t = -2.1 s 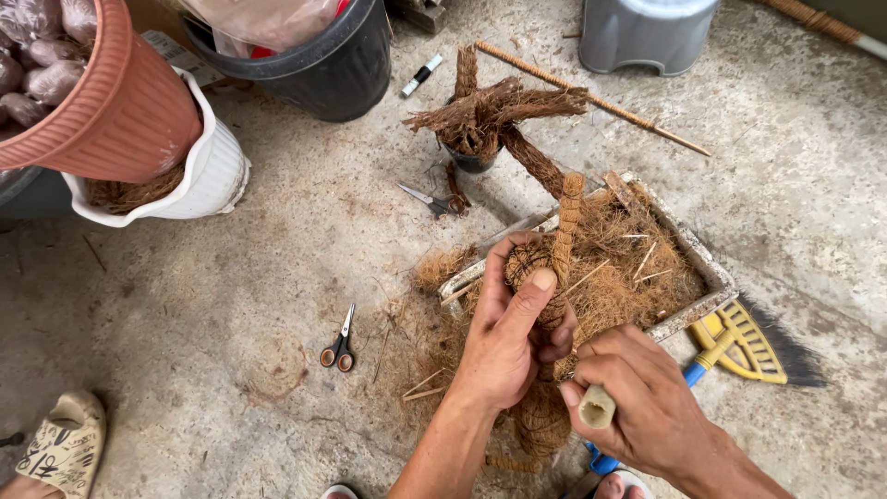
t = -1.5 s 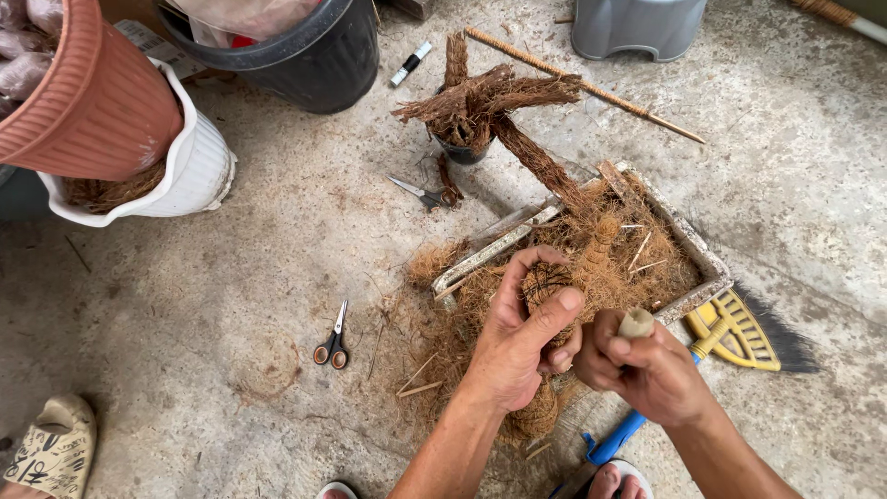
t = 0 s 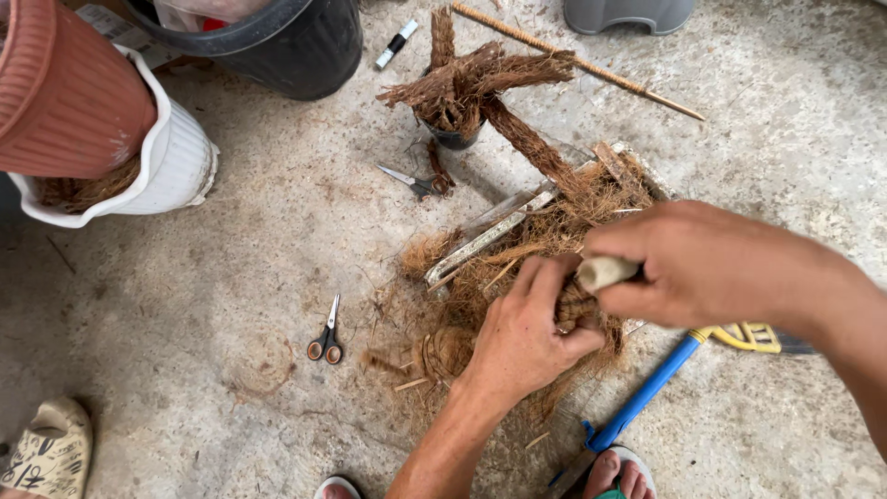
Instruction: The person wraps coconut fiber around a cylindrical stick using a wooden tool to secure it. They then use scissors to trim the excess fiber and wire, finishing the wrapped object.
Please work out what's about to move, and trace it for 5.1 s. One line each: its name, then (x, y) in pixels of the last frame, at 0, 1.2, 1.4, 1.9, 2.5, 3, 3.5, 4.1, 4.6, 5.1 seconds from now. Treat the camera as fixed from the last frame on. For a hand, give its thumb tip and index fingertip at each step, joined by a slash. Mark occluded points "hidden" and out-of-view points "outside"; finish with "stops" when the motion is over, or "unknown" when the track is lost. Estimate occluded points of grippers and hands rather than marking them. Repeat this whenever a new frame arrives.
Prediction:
thread-wrapped coconut fiber figure: (547, 322) (550, 299) (546, 298) (541, 313) (559, 312) (571, 316) (548, 300) (542, 302) (548, 333) (554, 341)
pale tube spool with black thread: (617, 273) (568, 373) (562, 379) (577, 399) (636, 331) (624, 229) (620, 228) (550, 369) (578, 372) (623, 314)
left hand: (593, 319)/(575, 264) (586, 304)/(558, 247) (576, 289)/(555, 241) (542, 277)/(550, 249) (544, 264)/(561, 279) (570, 280)/(572, 288) (552, 262)/(557, 253) (510, 246)/(532, 252) (525, 255)/(575, 256) (549, 276)/(559, 277)
right hand: (597, 300)/(621, 295) (547, 384)/(561, 353) (547, 394)/(552, 353) (545, 415)/(556, 388) (632, 328)/(634, 352) (614, 219)/(609, 239) (597, 244)/(594, 247) (527, 382)/(543, 353) (557, 387)/(556, 380) (612, 331)/(598, 298)

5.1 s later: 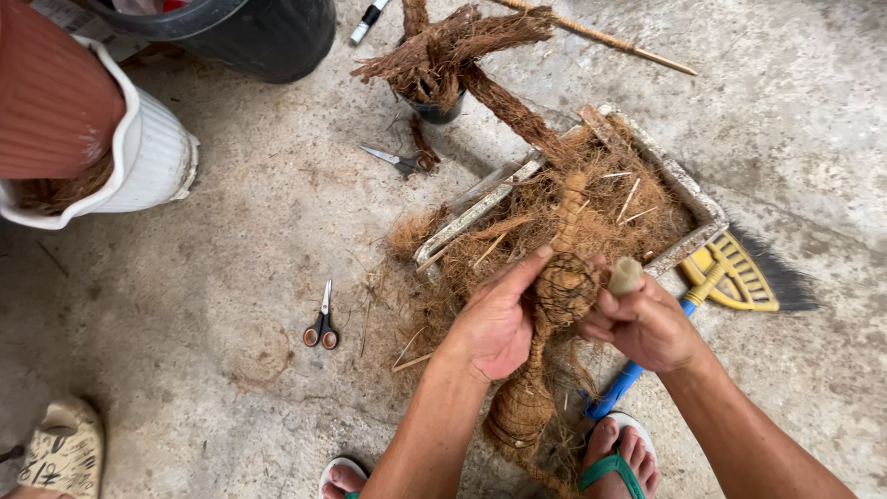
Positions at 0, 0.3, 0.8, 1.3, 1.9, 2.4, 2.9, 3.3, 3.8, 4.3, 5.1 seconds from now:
thread-wrapped coconut fiber figure: (550, 319) (564, 316) (579, 308) (570, 304) (555, 296) (564, 309) (570, 322) (589, 318) (587, 292) (579, 286) (549, 306)
pale tube spool with black thread: (621, 287) (611, 256) (620, 256) (627, 232) (557, 357) (565, 369) (631, 369) (663, 263) (649, 257) (651, 265) (605, 339)
left hand: (541, 252)/(553, 253) (551, 259)/(573, 258) (561, 249)/(550, 237) (591, 276)/(559, 256) (530, 241)/(530, 240) (541, 245)/(574, 253) (569, 263)/(580, 260) (592, 302)/(595, 272) (600, 295)/(585, 258) (591, 283)/(584, 248) (542, 252)/(558, 262)
right hand: (610, 305)/(594, 272) (593, 258)/(594, 260) (597, 250)/(598, 262) (604, 244)/(614, 258) (545, 370)/(552, 338) (547, 386)/(561, 368) (596, 388)/(617, 394) (643, 275)/(663, 287) (645, 260)/(625, 247) (647, 265)/(640, 247) (577, 349)/(584, 358)

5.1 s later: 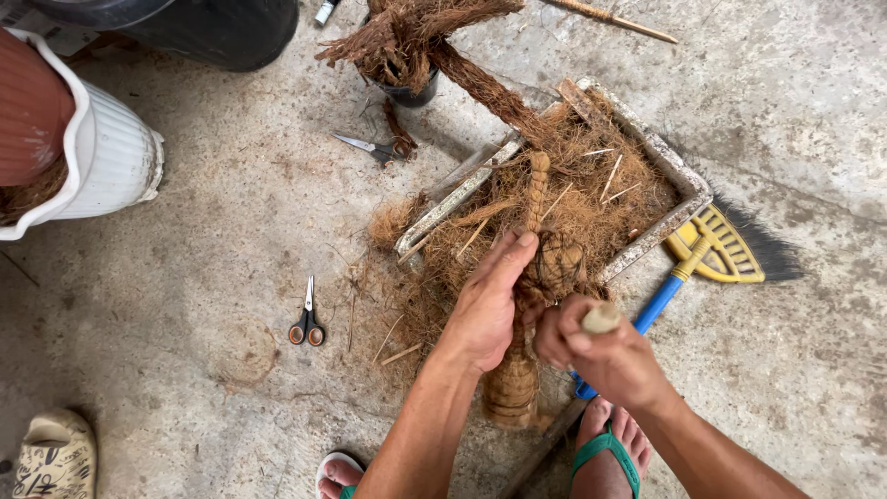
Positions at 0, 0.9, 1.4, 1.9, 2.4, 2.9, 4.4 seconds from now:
thread-wrapped coconut fiber figure: (538, 294) (580, 310) (570, 305) (564, 297) (549, 312) (553, 329) (547, 308)
pale tube spool with black thread: (596, 324) (611, 245) (609, 242) (615, 258) (579, 373) (659, 262) (650, 296)
left hand: (528, 238)/(546, 247) (586, 295)/(584, 289) (569, 281)/(569, 274) (569, 281)/(560, 260) (591, 302)/(568, 261) (625, 371)/(622, 331) (604, 322)/(585, 278)
right hand: (568, 336)/(575, 344) (599, 244)/(597, 248) (604, 233)/(597, 241) (592, 267)/(608, 286) (586, 382)/(589, 350) (639, 310)/(654, 299) (627, 298)/(642, 309)

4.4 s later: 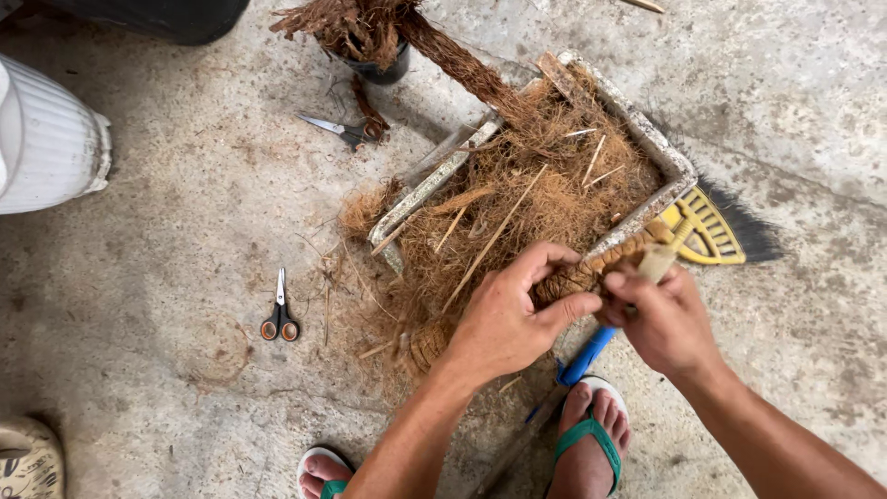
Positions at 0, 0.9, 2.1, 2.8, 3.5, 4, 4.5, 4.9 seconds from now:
thread-wrapped coconut fiber figure: (538, 295) (564, 324) (543, 258) (554, 256) stops
pale tube spool with black thread: (642, 280) (669, 264) (638, 254) (647, 201) (616, 200) (580, 211) (586, 256) (629, 234)
left hand: (597, 309)/(578, 263) (609, 362)/(608, 316) (568, 258)/(543, 195) (579, 254)/(554, 195) (585, 254)/(565, 201) (573, 254)/(555, 197) (565, 257)/(533, 192) (581, 264)/(540, 195)
right hand: (618, 282)/(634, 293) (623, 281)/(655, 274) (601, 256)/(607, 249) (661, 206)/(656, 182) (608, 196)/(618, 166) (562, 251)/(594, 170) (596, 288)/(607, 211) (627, 264)/(608, 222)

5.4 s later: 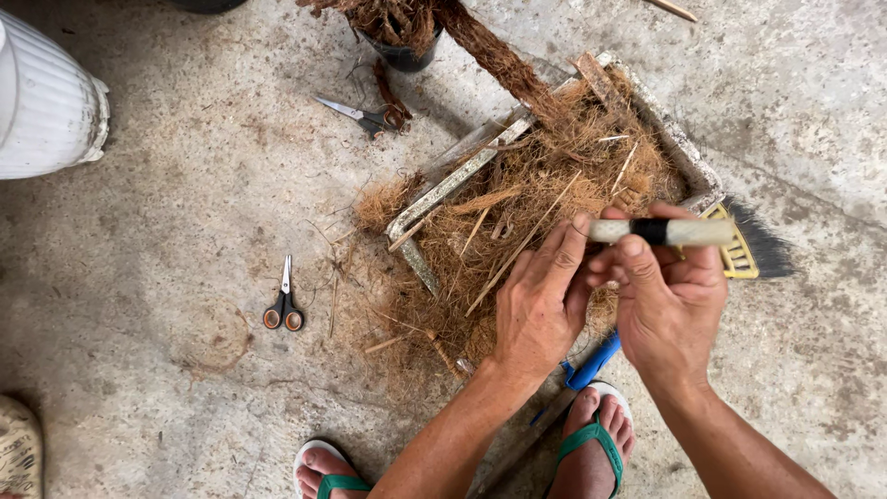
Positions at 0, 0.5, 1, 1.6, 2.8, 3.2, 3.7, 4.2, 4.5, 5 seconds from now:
pale tube spool with black thread: (654, 231) (620, 224) (591, 259) (621, 323) (619, 271) (610, 282) (597, 286) (611, 277) (622, 278) (634, 271)
left hand: (592, 274)/(580, 217) (595, 274)/(589, 220) (582, 266)/(554, 204) (583, 261)/(537, 202) (576, 266)/(559, 223) (569, 265)/(556, 226) (566, 262)/(549, 230) (568, 260)/(556, 218) (569, 258)/(556, 214) (568, 250)/(549, 214)
right hand: (638, 243)/(654, 206) (597, 253)/(632, 191) (596, 303)/(631, 212) (582, 307)/(606, 304) (576, 261)/(581, 248) (567, 263)/(577, 252) (564, 269)/(569, 250) (574, 256)/(579, 247) (584, 258)/(587, 245) (595, 265)/(599, 259)

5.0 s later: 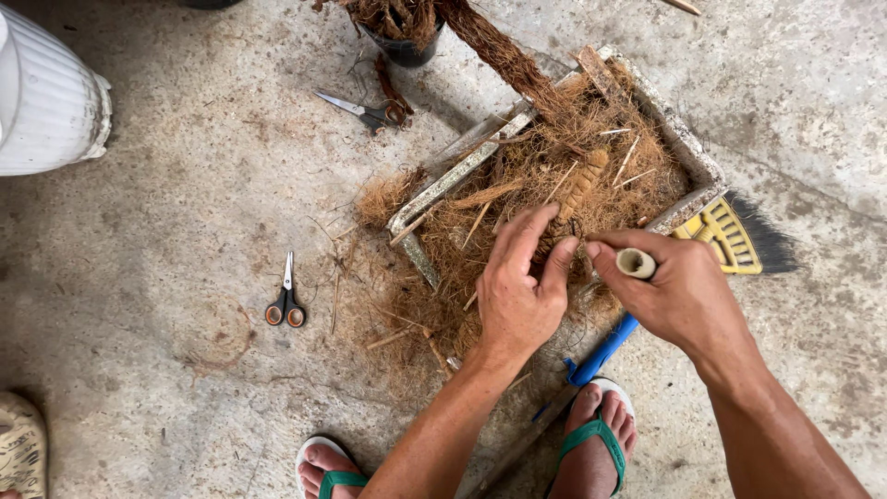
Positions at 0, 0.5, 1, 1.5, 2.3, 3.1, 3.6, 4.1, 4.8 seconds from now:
thread-wrapped coconut fiber figure: (549, 252) (560, 259) (558, 263) (514, 279) (326, 331) (384, 223) (354, 223) (338, 308) (327, 330)
pale tube spool with black thread: (638, 265) (613, 298) (610, 318) (643, 320) (530, 276) (688, 222) (558, 163) (446, 184) (321, 171)
left hand: (571, 244)/(553, 209) (570, 256)/(563, 215) (583, 262)/(569, 221) (545, 280)/(525, 217) (365, 298)/(338, 239) (331, 193)/(389, 110) (334, 164)/(376, 122) (334, 256)/(321, 209) (295, 290)/(281, 281)
right hand: (598, 259)/(602, 253) (574, 280)/(584, 304) (572, 298)/(583, 322) (576, 314)/(570, 313) (476, 302)/(468, 288) (568, 195)/(588, 176) (554, 158)/(536, 142) (440, 188)/(439, 171) (316, 184)/(313, 153)

